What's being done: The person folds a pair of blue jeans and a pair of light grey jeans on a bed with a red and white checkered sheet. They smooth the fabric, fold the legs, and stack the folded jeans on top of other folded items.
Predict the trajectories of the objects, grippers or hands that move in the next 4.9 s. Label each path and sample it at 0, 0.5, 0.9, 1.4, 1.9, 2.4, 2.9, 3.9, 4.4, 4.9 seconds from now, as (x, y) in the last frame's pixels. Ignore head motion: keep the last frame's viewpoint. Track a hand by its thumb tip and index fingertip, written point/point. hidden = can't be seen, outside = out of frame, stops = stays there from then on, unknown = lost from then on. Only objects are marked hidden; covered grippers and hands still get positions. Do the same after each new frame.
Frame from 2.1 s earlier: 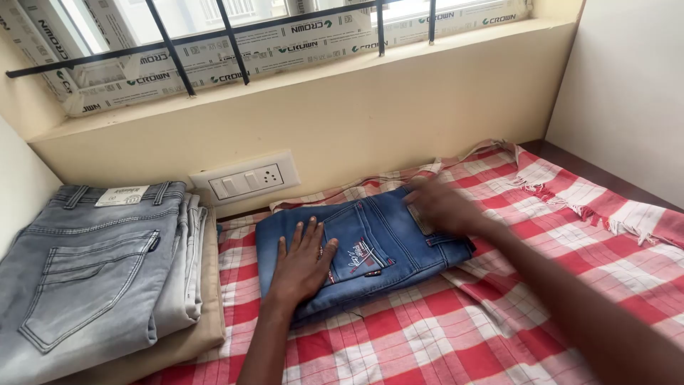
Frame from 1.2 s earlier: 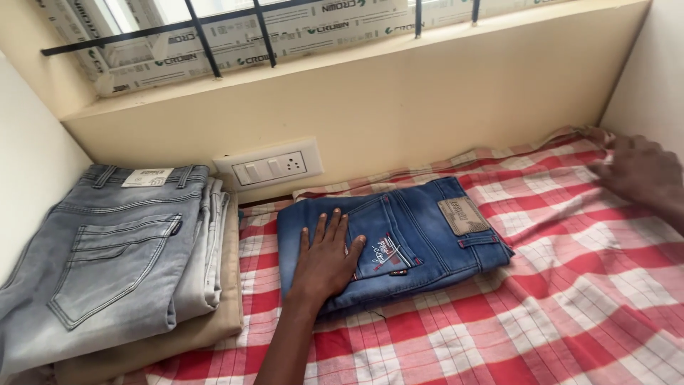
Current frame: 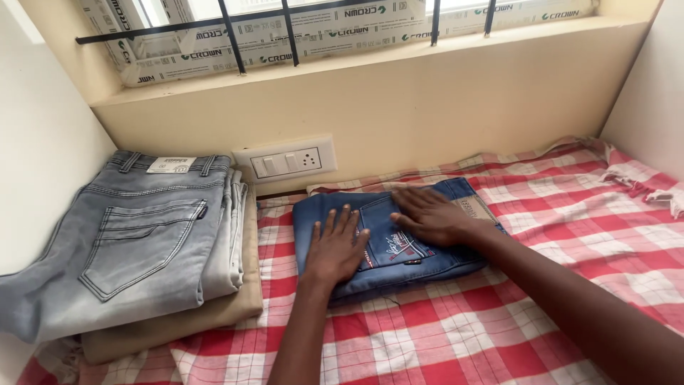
blue jeans: (398, 240) (397, 242) (398, 238) (382, 229) (393, 244) (393, 244) (393, 244) (391, 253) (360, 159) (573, 227)
left hand: (367, 233)/(354, 209) (323, 228)/(282, 212) (319, 221)/(313, 219) (267, 237)/(290, 221) (367, 247)/(362, 220) (357, 241)/(340, 215) (442, 284)/(432, 228) (441, 247)/(447, 206) (315, 78)/(290, 59) (405, 116)/(384, 131)
right hand: (395, 220)/(396, 192) (438, 199)/(469, 176) (447, 192)/(453, 195) (503, 209)/(493, 206) (355, 237)/(354, 211) (424, 214)/(428, 191) (455, 191)/(454, 176) (459, 218)/(453, 193) (438, 179)/(453, 126) (585, 128)/(554, 138)

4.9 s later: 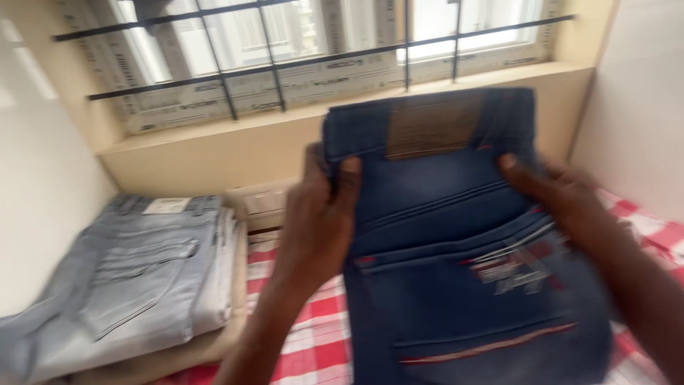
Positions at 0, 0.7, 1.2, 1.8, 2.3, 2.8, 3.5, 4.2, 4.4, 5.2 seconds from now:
blue jeans: (454, 246) (586, 255) (593, 248) (622, 292) stops
light grey faded jeans: (134, 278) (134, 278) (134, 278) (134, 278) (134, 278) (122, 281) (305, 223) (383, 261) (368, 269) (294, 265)
left hand: (353, 156)/(341, 168) (541, 252)/(522, 226) (547, 260)/(543, 240) (521, 237)/(508, 215) (217, 288)/(220, 234) (125, 328)/(135, 277) (299, 235)/(321, 206) (390, 293)/(375, 249) (450, 291)/(417, 235) (178, 289)/(149, 289)
right hand: (516, 159)/(498, 167) (537, 210)/(539, 193) (578, 206)/(605, 195) (574, 218)/(593, 205) unknown

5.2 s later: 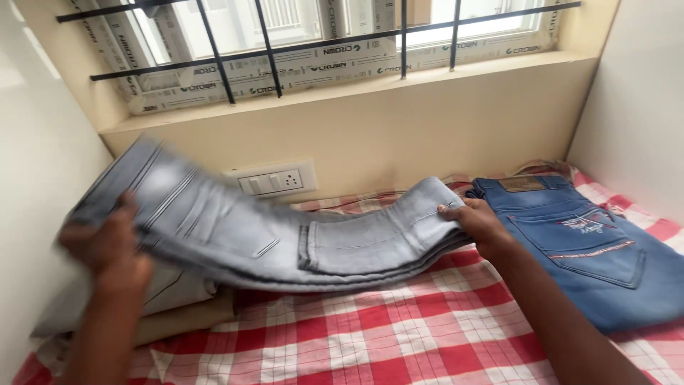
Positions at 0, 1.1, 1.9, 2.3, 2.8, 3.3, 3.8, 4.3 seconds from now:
light grey faded jeans: (289, 241) (301, 267) (344, 263) (351, 264) (347, 270) stops
left hand: (176, 259)/(148, 258) (389, 186)/(356, 150) (350, 276)/(337, 250) (350, 275)/(337, 250) (368, 277)/(364, 250) (438, 270)/(423, 239) (419, 266)/(405, 237) (367, 274)/(358, 246)
right hand: (439, 209)/(440, 216) (407, 206)/(417, 192) (646, 190)/(651, 202) (650, 181)/(647, 184) (578, 196)/(577, 177) (461, 252)/(458, 221) (541, 210)/(538, 189) (563, 209)/(564, 187)

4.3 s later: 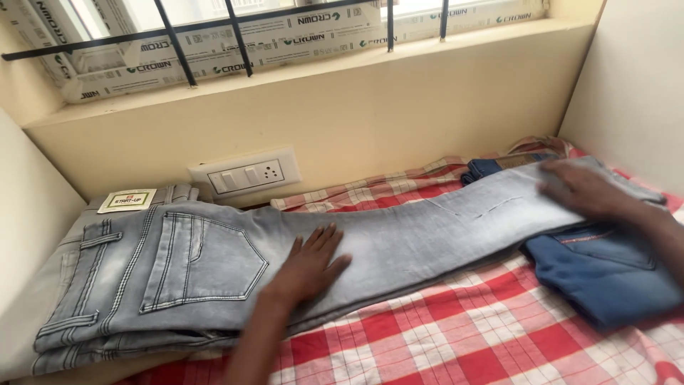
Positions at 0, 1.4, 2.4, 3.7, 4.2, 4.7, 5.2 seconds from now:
left hand: (347, 260)/(338, 231) (317, 265)/(305, 237) (318, 269)/(307, 236) (302, 260)/(281, 232) (351, 241)/(330, 210) (348, 236)/(332, 208) (364, 254)/(359, 227)
right hand: (541, 187)/(542, 165) (392, 238)/(392, 211) (474, 214)/(463, 191) (392, 249)/(395, 214) (401, 245)/(410, 209) (395, 246)/(398, 212) (423, 243)/(425, 210)

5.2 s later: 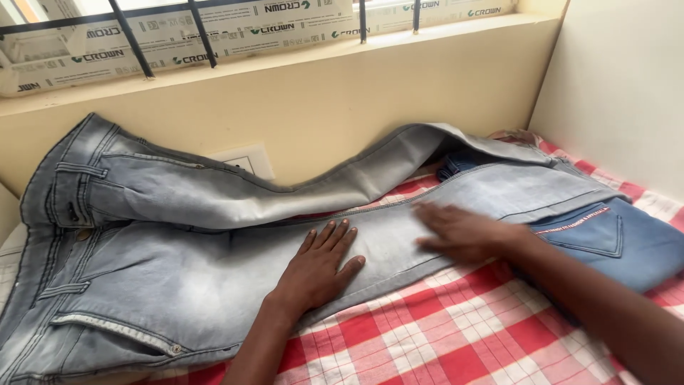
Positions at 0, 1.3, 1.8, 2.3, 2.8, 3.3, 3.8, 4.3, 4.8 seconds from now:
light grey faded jeans: (278, 246) (278, 246) (278, 246) (278, 246) (295, 255) (304, 249) (300, 254) (304, 266) (304, 265)
left hand: (360, 259)/(352, 230) (219, 280)/(199, 232) (312, 277)/(300, 245) (313, 278)/(301, 247) (187, 197)/(189, 197) (87, 155)/(66, 138) outside outside (54, 271)/(2, 293)
right hand: (419, 243)/(417, 209) (424, 250)/(416, 214) (501, 194)/(490, 170) (566, 153)/(604, 127) (506, 163)/(501, 140) (542, 151)/(536, 131) (581, 157)/(594, 140) (587, 172)/(563, 156) (460, 186)/(456, 179)

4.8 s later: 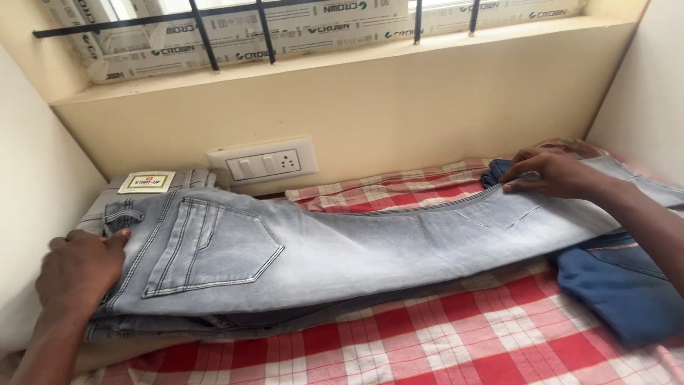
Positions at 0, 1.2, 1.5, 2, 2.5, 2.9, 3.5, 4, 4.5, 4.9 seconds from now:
light grey faded jeans: (342, 255) (347, 252) (347, 252) (347, 252) (347, 252) (347, 252) (347, 252) (352, 252) (357, 248) (357, 249)
left hand: (124, 234)/(82, 248) (372, 258)/(360, 227) (383, 261)/(370, 228) (384, 261)/(371, 229) (385, 257)/(375, 225) (466, 250)/(450, 217) (468, 253)/(454, 223) stops
right hand: (509, 192)/(504, 185) (382, 243)/(385, 215) (447, 237)/(443, 205) (575, 178)/(573, 159) (558, 182)/(551, 158) (466, 230)/(455, 201) (622, 179)/(623, 173) (646, 190)/outside outside (666, 193)/outside

